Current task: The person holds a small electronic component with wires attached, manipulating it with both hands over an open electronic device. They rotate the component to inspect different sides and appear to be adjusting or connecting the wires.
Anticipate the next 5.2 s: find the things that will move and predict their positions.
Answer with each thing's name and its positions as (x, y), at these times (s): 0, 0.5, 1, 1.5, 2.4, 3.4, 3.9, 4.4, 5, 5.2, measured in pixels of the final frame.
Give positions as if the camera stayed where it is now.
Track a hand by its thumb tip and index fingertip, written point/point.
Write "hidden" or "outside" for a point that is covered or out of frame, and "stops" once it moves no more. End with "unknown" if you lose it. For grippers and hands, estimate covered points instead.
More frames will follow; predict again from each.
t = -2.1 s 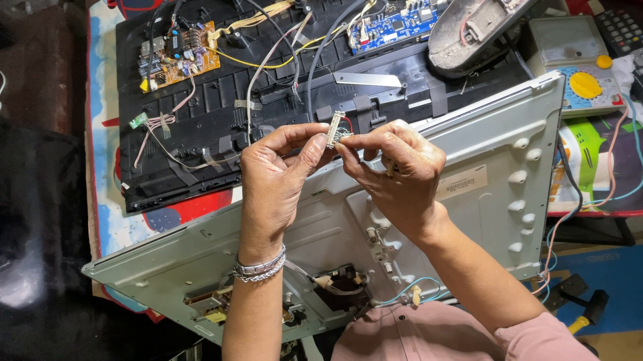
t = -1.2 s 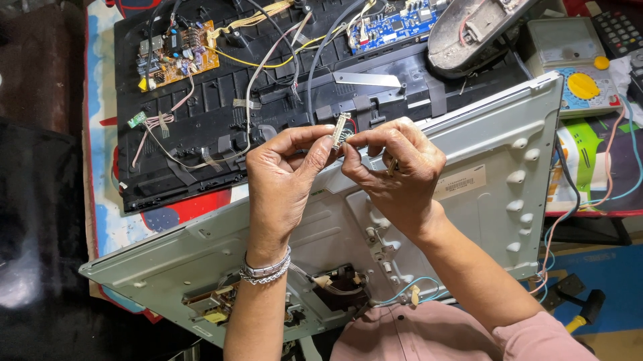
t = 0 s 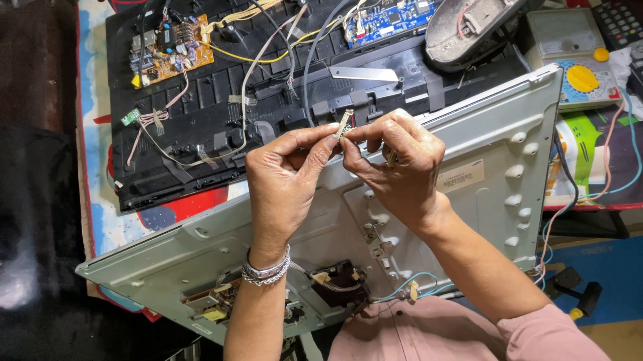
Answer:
wire harness with white connectors: (345, 125) (337, 115) (343, 115) (341, 118) (336, 113) (336, 109) (336, 93) (341, 92) stops
left hand: (335, 136)/(332, 122) (326, 130)/(323, 113) (329, 132)/(325, 116) (335, 136)/(328, 120) (326, 126)/(320, 112) (337, 126)/(321, 98) (324, 113)/(311, 87) (325, 115)/(316, 91) stops
right hand: (345, 132)/(346, 136) (345, 130)/(345, 127) (342, 129)/(344, 131) (338, 130)/(340, 132) (348, 124)/(350, 114) (349, 122)/(352, 83) (354, 112)/(374, 70) (365, 104)/(373, 65) stops

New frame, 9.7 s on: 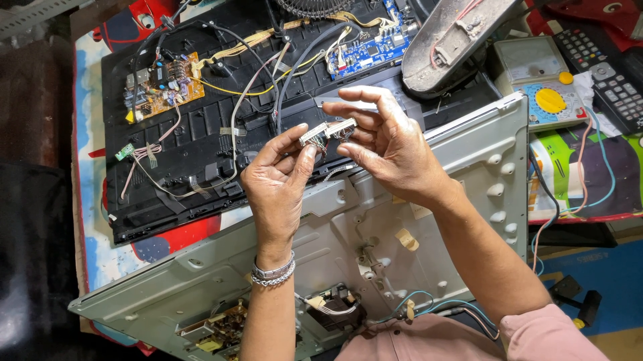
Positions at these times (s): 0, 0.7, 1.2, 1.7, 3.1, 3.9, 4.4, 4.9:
left hand: (312, 150)/(304, 128) (312, 151)/(304, 129) (312, 151)/(300, 126) (313, 151)/(301, 130) (319, 155)/(311, 139) stops
right hand: (341, 148)/(341, 99) (341, 149)/(341, 99) (339, 153)/(340, 103) (352, 142)/(375, 111) (329, 153)/(333, 148) (335, 150)/(337, 146) (333, 152)/(337, 149) (328, 153)/(333, 147)

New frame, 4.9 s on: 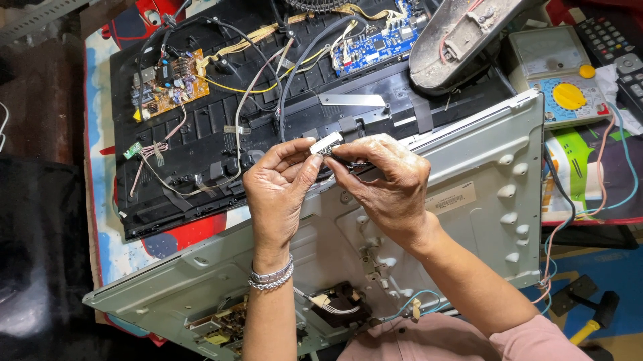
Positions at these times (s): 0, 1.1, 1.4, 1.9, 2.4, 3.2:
right hand: (328, 156)/(333, 151) (332, 160)/(342, 133) stops

